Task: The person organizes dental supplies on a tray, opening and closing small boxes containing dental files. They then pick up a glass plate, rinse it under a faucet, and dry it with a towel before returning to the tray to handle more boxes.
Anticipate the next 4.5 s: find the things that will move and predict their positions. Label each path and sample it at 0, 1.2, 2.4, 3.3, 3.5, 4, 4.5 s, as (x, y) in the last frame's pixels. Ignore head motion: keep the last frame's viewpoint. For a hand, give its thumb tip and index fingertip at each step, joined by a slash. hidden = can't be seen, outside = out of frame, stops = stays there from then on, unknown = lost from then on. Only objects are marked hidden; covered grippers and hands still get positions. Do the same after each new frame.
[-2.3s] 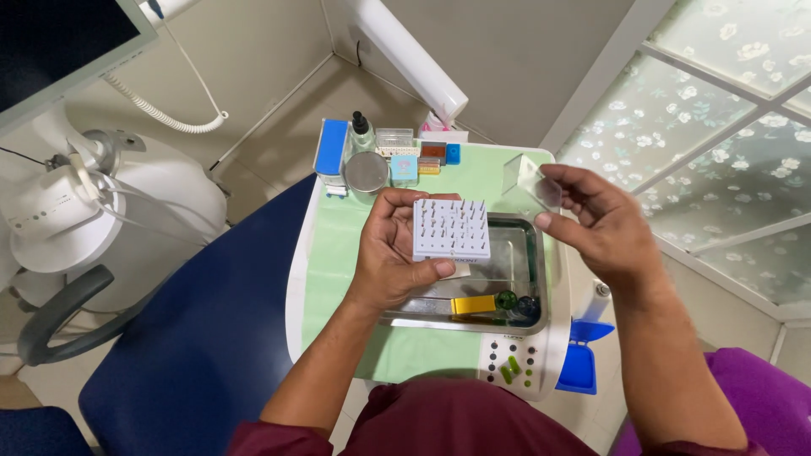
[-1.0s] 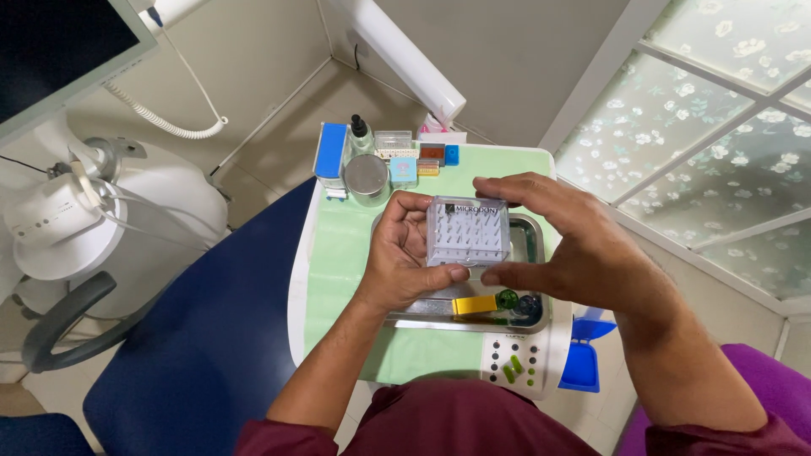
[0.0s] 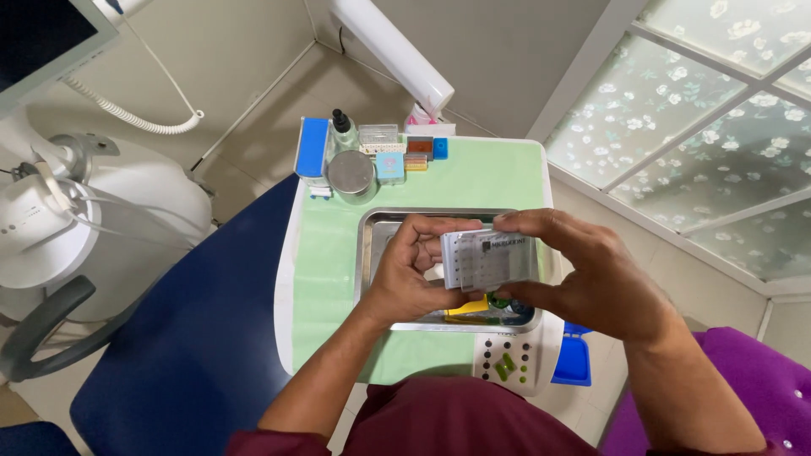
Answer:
white dental bur holder block: (479, 260) (531, 175) (512, 156) (518, 153) stops
clear plastic bur box lid: (494, 258) (534, 170) (513, 154) (518, 151) stops
left hand: (471, 298)/(452, 236) (457, 275)/(437, 215) (425, 275)/(410, 234) (405, 292)/(416, 238) (418, 287)/(419, 232) (451, 285)/(456, 215) (454, 281)/(464, 203)
right hand: (505, 298)/(499, 227) (537, 206)/(554, 150) (518, 179)/(522, 133) (522, 183)/(529, 149) (526, 174)/(532, 125) (499, 239)/(497, 214) (503, 280)/(488, 211)

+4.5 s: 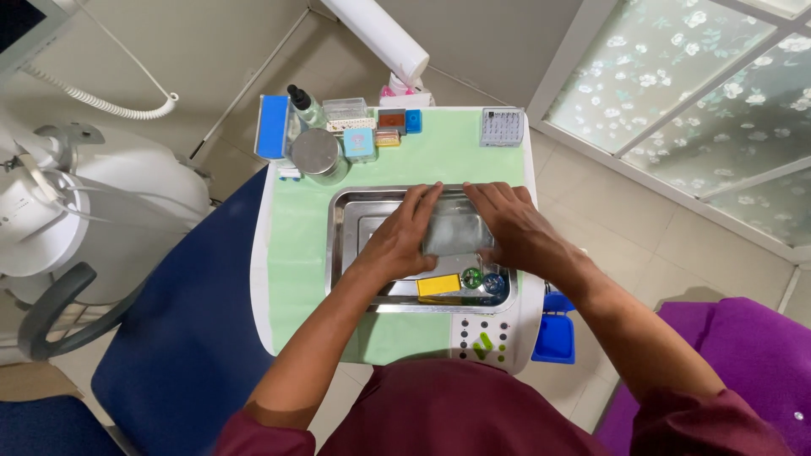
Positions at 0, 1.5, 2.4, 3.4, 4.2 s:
clear rectangular glass plate: (454, 227) (77, 422) outside outside outside
left hand: (434, 265)/(441, 184) (21, 450)/(84, 353) outside outside outside
right hand: (483, 263)/(466, 192) (169, 438)/(92, 422) outside outside outside

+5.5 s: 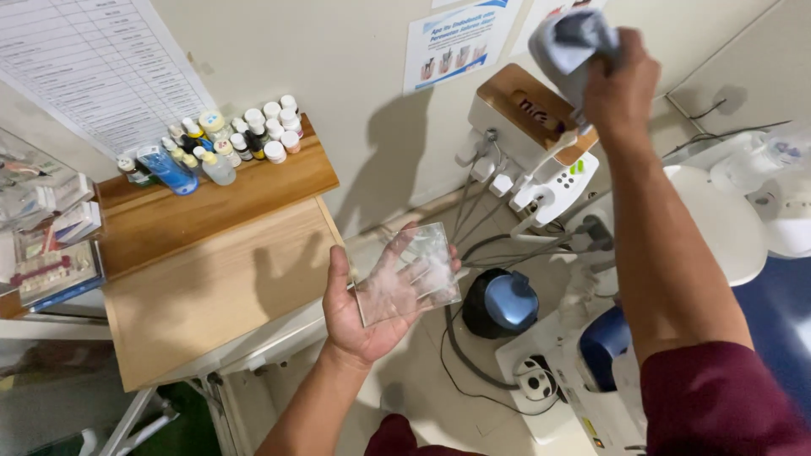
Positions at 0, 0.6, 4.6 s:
clear rectangular glass plate: (405, 275) hidden (611, 315)
small white towel: (573, 53) (507, 327) hidden
left hand: (331, 247)/(414, 225) (461, 270)/(516, 286) (595, 270)/(633, 305)
right hand: (607, 58)/(611, 36) (469, 369)/(505, 323) unknown

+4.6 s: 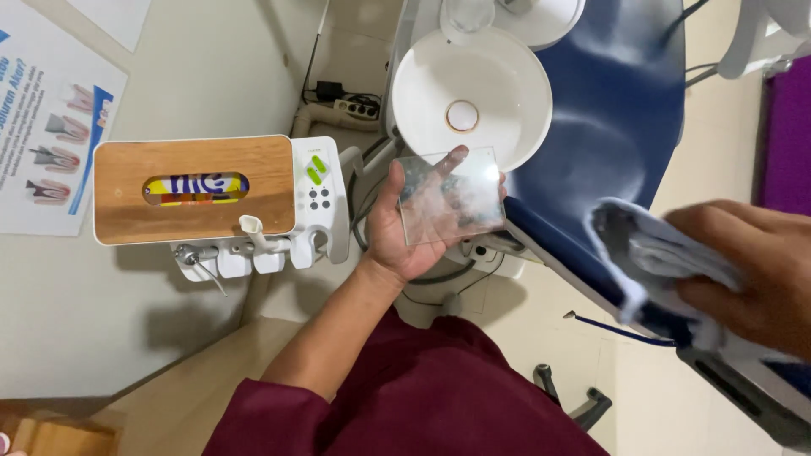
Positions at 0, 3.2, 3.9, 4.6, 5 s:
clear rectangular glass plate: (450, 195) (535, 152) (517, 142) (520, 137) (510, 137)
left hand: (387, 164)/(467, 150) (468, 104)/(559, 114) (462, 105)/(536, 106) (463, 101)/(537, 102) (455, 101)/(528, 102)

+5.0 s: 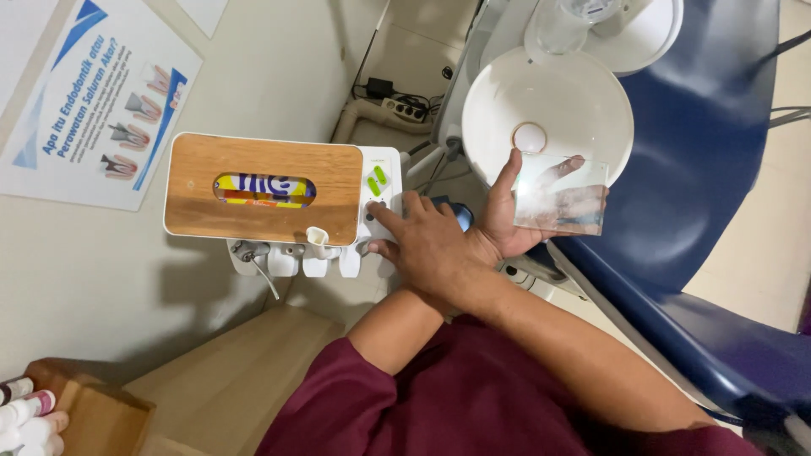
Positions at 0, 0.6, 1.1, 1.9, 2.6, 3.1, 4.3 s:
clear rectangular glass plate: (560, 193) (545, 159) (512, 141) (516, 134) (512, 138) (517, 136) (515, 143)
left hand: (512, 146)/(585, 160) (501, 122)/(546, 134) (488, 117)/(496, 118) (511, 130)/(498, 106) (500, 115)/(503, 113) (499, 115)/(506, 116) (488, 117)/(497, 112)
right hand: (373, 247)/(373, 204) (578, 168)/(591, 158) (542, 152)/(547, 142) (530, 152)/(541, 139) (539, 154)/(537, 144) (519, 153)/(548, 135) (519, 150)/(557, 129)

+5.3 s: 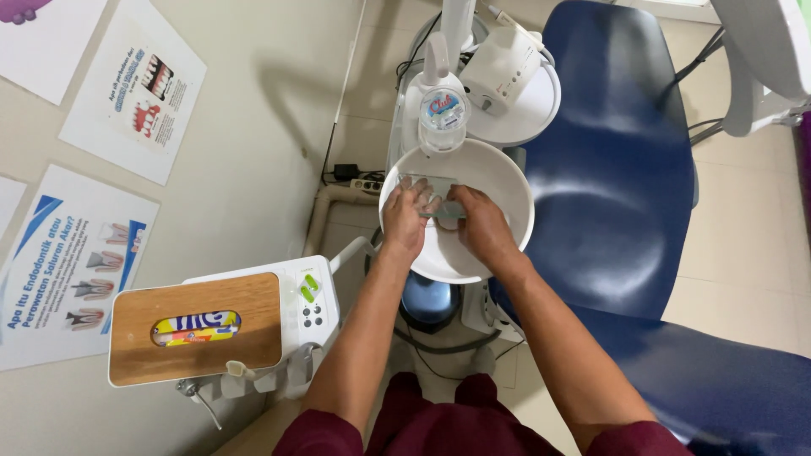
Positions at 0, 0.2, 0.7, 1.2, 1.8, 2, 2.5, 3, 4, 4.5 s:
clear rectangular glass plate: (431, 196) (431, 194) (430, 192) (439, 195) (447, 192) (450, 188) (455, 167) (461, 172) (451, 162) (442, 181)
left hand: (411, 188)/(409, 175) (411, 183)/(412, 171) (410, 182)/(418, 171) (423, 189)/(431, 177) (424, 167)/(423, 184) (422, 161)/(419, 187) (432, 155)/(436, 168) (447, 189)/(421, 189) (427, 166)/(417, 126) (416, 180)/(409, 149)
right hand: (460, 221)/(449, 197) (455, 222)/(450, 195) (438, 225)/(448, 183) (451, 243)/(433, 189) (454, 194)/(471, 163) (467, 174)/(465, 179) (483, 160)/(480, 162) (491, 162)/(489, 169) (485, 195)/(459, 172) (483, 205)/(467, 177)

